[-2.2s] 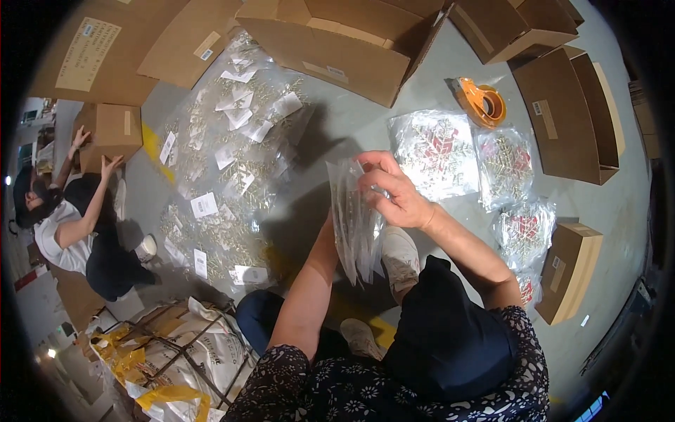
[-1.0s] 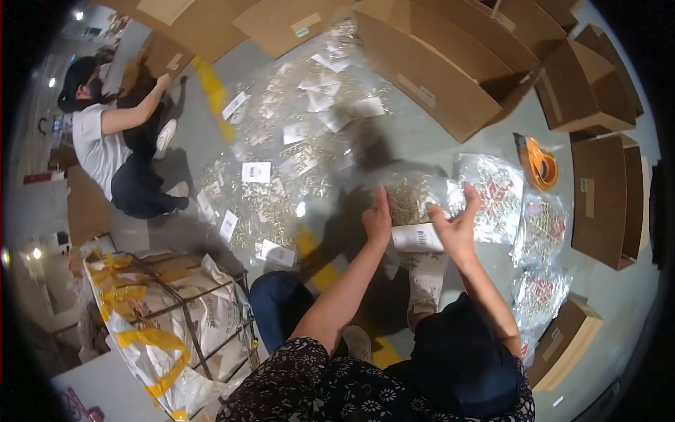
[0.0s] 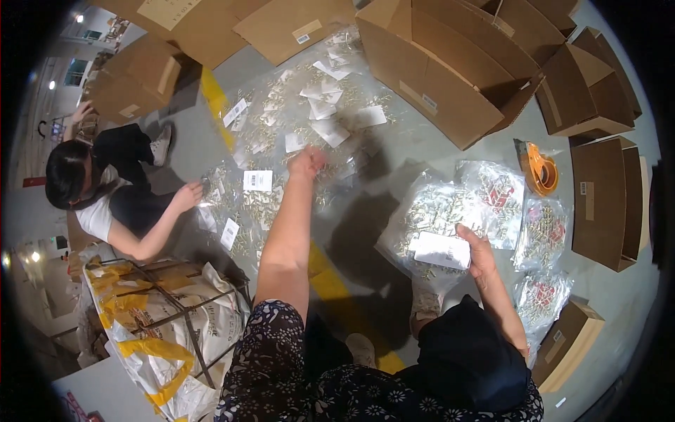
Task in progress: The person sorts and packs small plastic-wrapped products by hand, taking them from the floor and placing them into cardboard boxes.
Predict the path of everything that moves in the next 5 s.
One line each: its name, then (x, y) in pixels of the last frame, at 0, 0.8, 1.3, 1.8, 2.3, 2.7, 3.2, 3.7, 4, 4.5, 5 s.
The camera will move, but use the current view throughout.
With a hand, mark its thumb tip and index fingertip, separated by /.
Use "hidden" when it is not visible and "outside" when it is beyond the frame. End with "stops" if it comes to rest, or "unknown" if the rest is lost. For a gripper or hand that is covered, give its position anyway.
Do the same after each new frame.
stack of bagged gold snowflakes: (430, 227) (415, 237) (422, 242) (425, 238) (415, 225) (417, 247) (417, 259) (393, 159) (395, 162) (423, 169) outside
single bagged gold snowflake: (332, 156) (309, 166) (315, 165) (306, 183) (355, 225) hidden hidden hidden hidden hidden hidden
stack of bagged red-centered snowflakes: (493, 200) (493, 200) (493, 200) (493, 200) (493, 200) (493, 200) (493, 200) (493, 200) (493, 200) (477, 208) (482, 211)
left hand: (308, 144)/(312, 148) (318, 182)/(310, 181) (315, 170)/(299, 172) (299, 186)/(285, 179) (345, 251)/(331, 225) (382, 272)/(371, 235) (402, 274)/(399, 249) (363, 202)/(336, 166) (377, 183)/(369, 149) (400, 189)/(407, 159) outside
right hand: (460, 229)/(456, 227) (443, 239)/(443, 223) (450, 245)/(447, 236) (452, 244)/(446, 236) (449, 229)/(436, 223) (449, 251)/(448, 235) (433, 269)/(436, 239) (461, 188)/(429, 149) (477, 200)/(477, 158) (482, 211)/(477, 176) (479, 210)/(492, 180)

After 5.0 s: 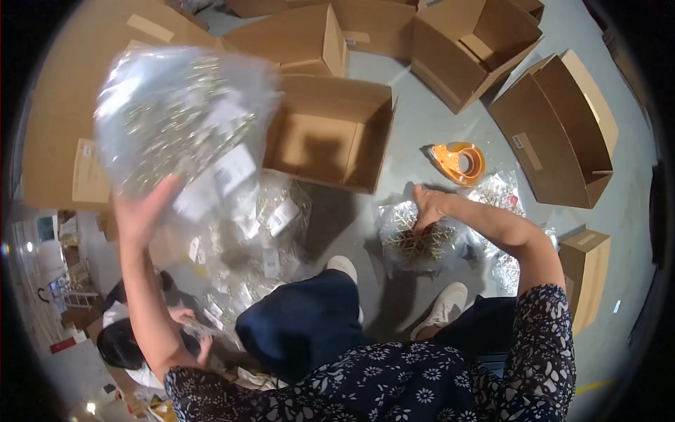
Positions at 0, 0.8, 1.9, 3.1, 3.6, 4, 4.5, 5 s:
stack of bagged gold snowflakes: (185, 124) (337, 170) (325, 167) (332, 157) (336, 160) (335, 163) (331, 161) (331, 157)
stack of bagged red-centered snowflakes: (420, 234) (479, 217) (424, 137) (406, 155) (402, 164) (408, 157) (395, 164) (392, 170)
long open cardboard box: (316, 132) (316, 132) (356, 161) stops
left hand: (176, 184)/(165, 161) (325, 177)/(328, 169) (337, 188)/(346, 171) (371, 198)/(369, 171) (360, 198)/(372, 176) (355, 202)/(355, 171) (349, 195)/(351, 170) (344, 204)/(345, 172)
right hand: (417, 235)/(420, 195) (502, 217)/(501, 205) (442, 134)/(451, 139) (421, 152)/(436, 142) (402, 161)/(411, 152) (414, 158)/(425, 141) (402, 159)/(419, 141) (406, 182)/(416, 161)

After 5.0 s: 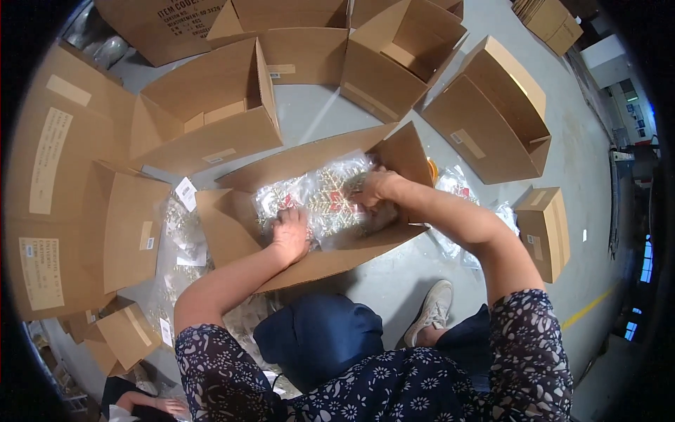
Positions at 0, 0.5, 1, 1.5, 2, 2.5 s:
stack of bagged gold snowflakes: (283, 203) (268, 213) (295, 202) (314, 215) stops
stack of bagged red-centered snowflakes: (343, 197) (326, 205) (341, 195) (381, 197) stops
left hand: (305, 244)/(296, 212) (304, 234)/(269, 201) (328, 233)/(317, 196) (321, 213)/(324, 186) (428, 218)/(402, 222) (441, 222)/(417, 217)
right hand: (362, 206)/(364, 181) (347, 209)/(357, 185) (346, 226)/(331, 183) (465, 155)/(461, 145) (448, 186)/(456, 185) (470, 208)/(461, 201)

